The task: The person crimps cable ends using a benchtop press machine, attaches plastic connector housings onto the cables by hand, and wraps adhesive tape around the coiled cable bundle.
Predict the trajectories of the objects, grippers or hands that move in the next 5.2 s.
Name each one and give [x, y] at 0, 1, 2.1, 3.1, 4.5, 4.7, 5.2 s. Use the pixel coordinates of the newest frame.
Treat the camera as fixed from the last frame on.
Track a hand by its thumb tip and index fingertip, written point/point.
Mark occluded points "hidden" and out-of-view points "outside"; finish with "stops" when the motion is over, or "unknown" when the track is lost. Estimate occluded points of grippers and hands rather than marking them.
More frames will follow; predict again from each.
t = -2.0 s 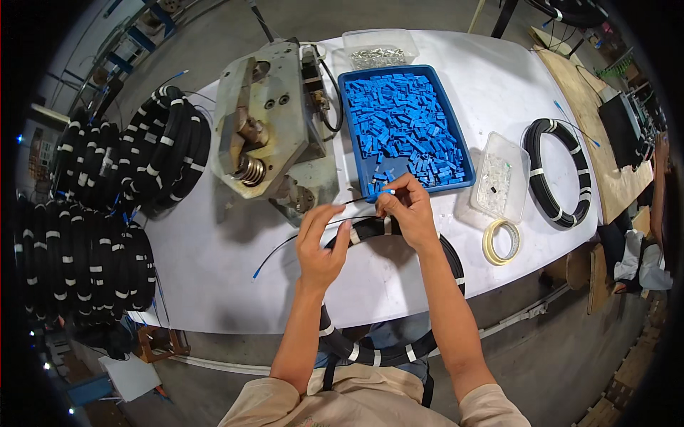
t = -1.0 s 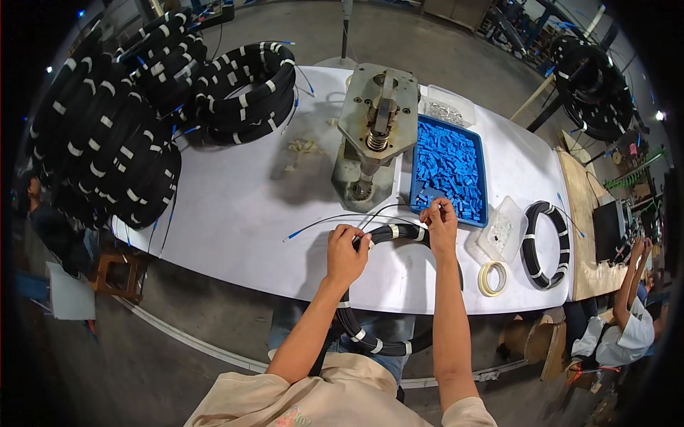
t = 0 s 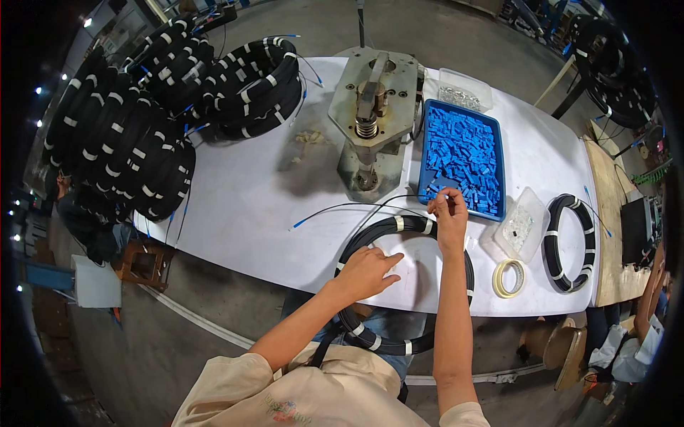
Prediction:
black cable coil with white tape bands and blue connectors: [402, 284] [394, 282] [341, 283] [318, 279] [350, 293] stops
left hand: [394, 276]/[395, 263] [369, 242]/[360, 222] [333, 224]/[338, 211] [343, 230]/[356, 219] [344, 239]/[349, 215] [344, 240]/[351, 212] [343, 239]/[346, 220]
right hand: [437, 194]/[438, 193] [440, 192]/[439, 189] [391, 216]/[395, 212] [369, 208]/[373, 203] [356, 217]/[358, 214] stops

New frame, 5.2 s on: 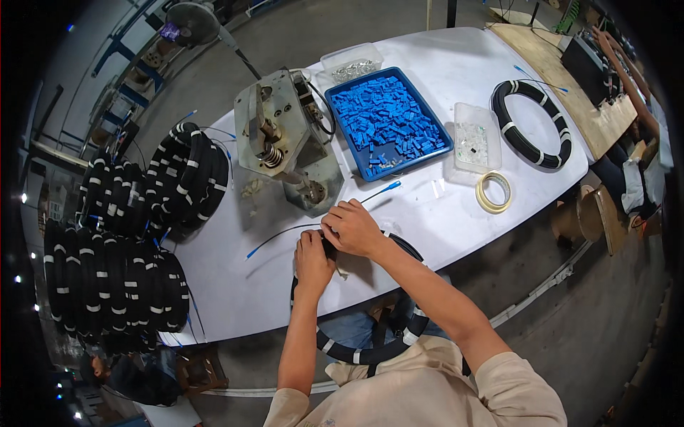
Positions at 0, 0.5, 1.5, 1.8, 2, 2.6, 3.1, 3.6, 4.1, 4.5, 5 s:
black cable coil with white tape bands and blue connectors: [359, 296] [361, 293] [362, 297] [368, 295] [363, 298] [371, 296] [393, 276] [426, 251] [431, 226] [430, 231] [429, 234]
strip of masking tape: [341, 272] [336, 259] [325, 234] hidden hidden hidden hidden hidden hidden hidden hidden
left hand: [330, 253]/[322, 236] [328, 252]/[324, 245] [323, 228]/[326, 238] [303, 224]/[304, 224] [286, 236]/[287, 227] [348, 230]/[334, 209] [386, 229]/[366, 206] [406, 208]/[387, 170] [436, 169]/[438, 157] [440, 170]/[442, 164] [438, 167]/[438, 163]
right hand: [326, 229]/[330, 227] [324, 231]/[327, 228] [330, 232]/[330, 229] [330, 224]/[330, 221] [328, 224]/[330, 221] [344, 217]/[350, 215] [406, 199]/[404, 193] [423, 171]/[436, 165] [456, 156]/[465, 159] [465, 160]/[464, 156] [466, 160]/[464, 160]

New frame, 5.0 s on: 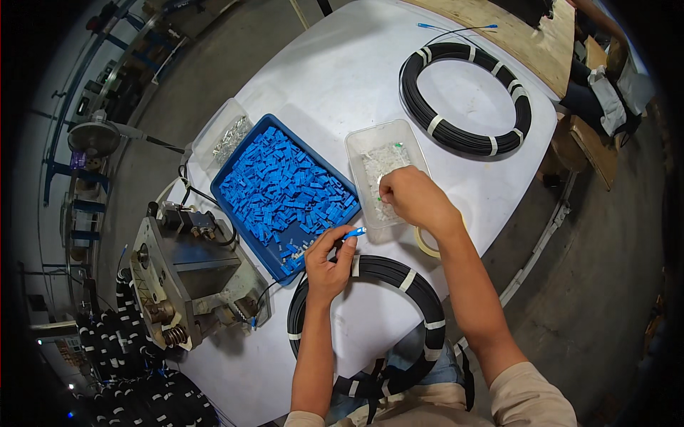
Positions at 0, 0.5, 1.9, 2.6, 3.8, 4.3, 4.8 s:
black cable coil with white tape bands and blue connectors: [367, 326] [361, 325] [359, 326] [356, 327] [360, 331] [342, 367] [332, 376]
left hand: [352, 238]/[351, 230] [344, 240]/[345, 231] [346, 244]/[346, 242] [343, 245]/[344, 245] [313, 327]/[289, 313] [293, 354]/[277, 339] [290, 354]/[277, 340]
right hand: [390, 199]/[388, 198] [369, 222]/[363, 214] [354, 237]/[352, 217] [351, 238]/[352, 219] [353, 243]/[344, 232] [351, 295]/[343, 289] [294, 315]/[288, 292]

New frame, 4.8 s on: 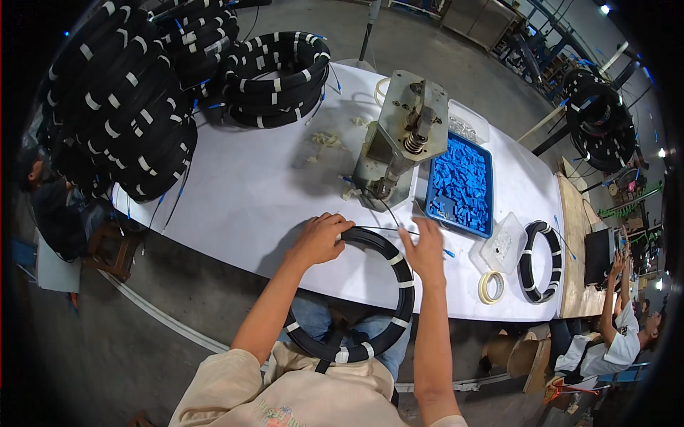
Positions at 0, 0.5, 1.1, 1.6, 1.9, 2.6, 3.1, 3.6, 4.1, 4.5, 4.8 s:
black cable coil with white tape bands and blue connectors: [346, 292] [341, 292] [339, 279] [340, 272] [341, 275] [342, 273] [342, 272] [338, 274] [343, 272] [353, 273] [355, 272]
left hand: [343, 244]/[351, 226] [364, 248]/[371, 229] [367, 237]/[357, 213] [373, 207]/[366, 186] [370, 210]/[372, 205] [375, 220]/[374, 213] [381, 204]/[377, 207] [377, 202]/[370, 206] [375, 193]/[363, 200] [371, 186]/[360, 198] [369, 177]/[360, 194]
right hand: [402, 231]/[414, 218] [400, 233]/[401, 227] [410, 242]/[410, 236] [411, 245]/[411, 238] [416, 242]/[416, 235] [382, 223]/[382, 214] [383, 209]/[381, 205] [386, 210]/[382, 207] [384, 225]/[395, 215] [399, 213]/[403, 209] [402, 208]/[406, 206]

